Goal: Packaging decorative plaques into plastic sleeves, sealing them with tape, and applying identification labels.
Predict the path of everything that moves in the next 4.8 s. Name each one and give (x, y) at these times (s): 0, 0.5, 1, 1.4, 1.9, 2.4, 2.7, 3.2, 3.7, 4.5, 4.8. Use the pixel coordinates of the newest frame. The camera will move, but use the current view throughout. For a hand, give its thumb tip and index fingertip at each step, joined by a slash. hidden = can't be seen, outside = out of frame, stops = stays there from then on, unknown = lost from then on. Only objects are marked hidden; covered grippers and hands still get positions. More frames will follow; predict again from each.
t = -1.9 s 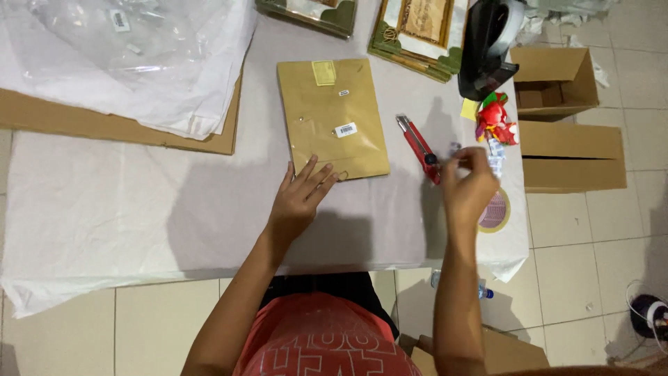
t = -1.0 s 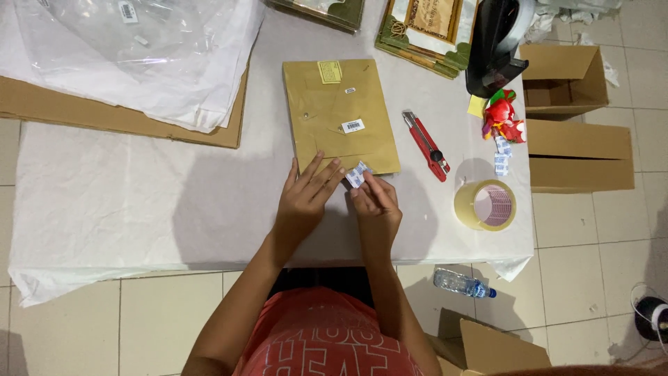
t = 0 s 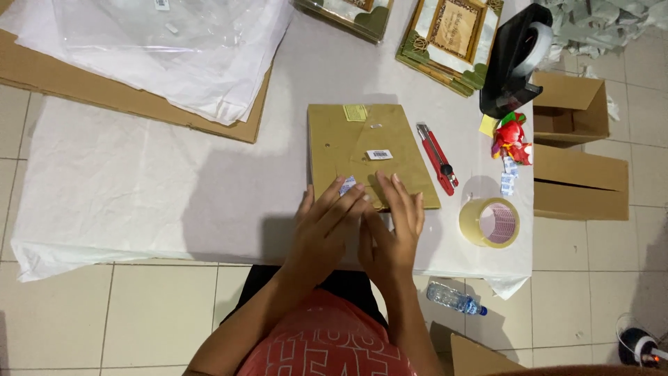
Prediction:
green and gold plaque in clear sleeve: (368, 157) (360, 166) (358, 164) (355, 158) (379, 174) (393, 151) (393, 143) (397, 136) stops
small blue and white sachet: (348, 186) (339, 172) (342, 134) (346, 126) hidden hidden hidden hidden hidden hidden hidden
left hand: (353, 213)/(368, 201) (356, 216)/(370, 203) (348, 214)/(368, 199) (337, 218)/(355, 201) (366, 183)/(364, 176) (369, 141)/(378, 131) (389, 125)/(393, 119) (396, 115)/(399, 106) (399, 119)/(403, 110) stops
right hand: (366, 212)/(358, 210) (367, 218)/(360, 219) (366, 218)/(358, 214) (375, 221)/(393, 182) (404, 192)/(416, 174) (415, 152)/(416, 135) (417, 135)/(419, 120) (417, 123)/(423, 107) (418, 123)/(425, 111) (423, 119)/(424, 115) (463, 120)/(449, 121)

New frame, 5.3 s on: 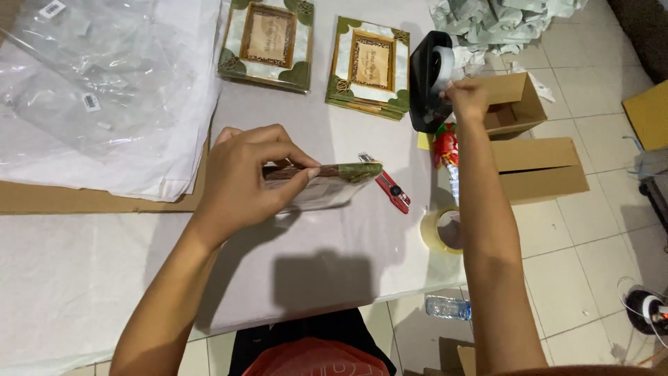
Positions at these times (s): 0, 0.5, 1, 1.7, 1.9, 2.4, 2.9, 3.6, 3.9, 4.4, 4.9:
green and gold plaque in clear sleeve: (318, 183) (318, 184) (319, 185) (316, 186) (312, 191) (321, 192) (315, 195) (319, 192) (317, 189) (292, 155) (285, 151)
strip of clear tape: hidden (447, 102) (447, 108) (403, 126) (385, 134) (323, 159) (340, 170) (330, 176) (333, 169) hidden hidden
left hand: (308, 178)/(310, 172) (316, 170)/(310, 168) (314, 172)/(310, 174) (316, 170)/(313, 169) (308, 168)/(304, 174) (312, 179)/(306, 183) (307, 188)/(306, 186) (306, 181)/(305, 177) (310, 173)/(307, 168) (219, 134)/(216, 108) (232, 139)/(232, 128)
right hand: (443, 87)/(448, 84) (447, 105)/(449, 113) (444, 111)/(450, 116) (341, 173)/(331, 143) (332, 157)/(323, 159) (333, 180)/(335, 144) (344, 176)/(349, 165) (336, 180)/(332, 183) (342, 188)/(333, 183) (333, 160)/(336, 145) (310, 162)/(330, 127)

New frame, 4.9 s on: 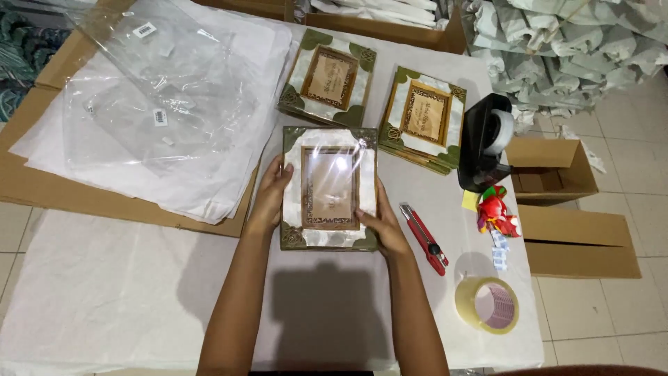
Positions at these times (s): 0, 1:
green and gold plaque in clear sleeve: (330, 188) (337, 88)
left hand: (280, 167)/(281, 156) (271, 153)/(291, 149)
right hand: (355, 206)/(379, 173) (359, 123)/(373, 112)

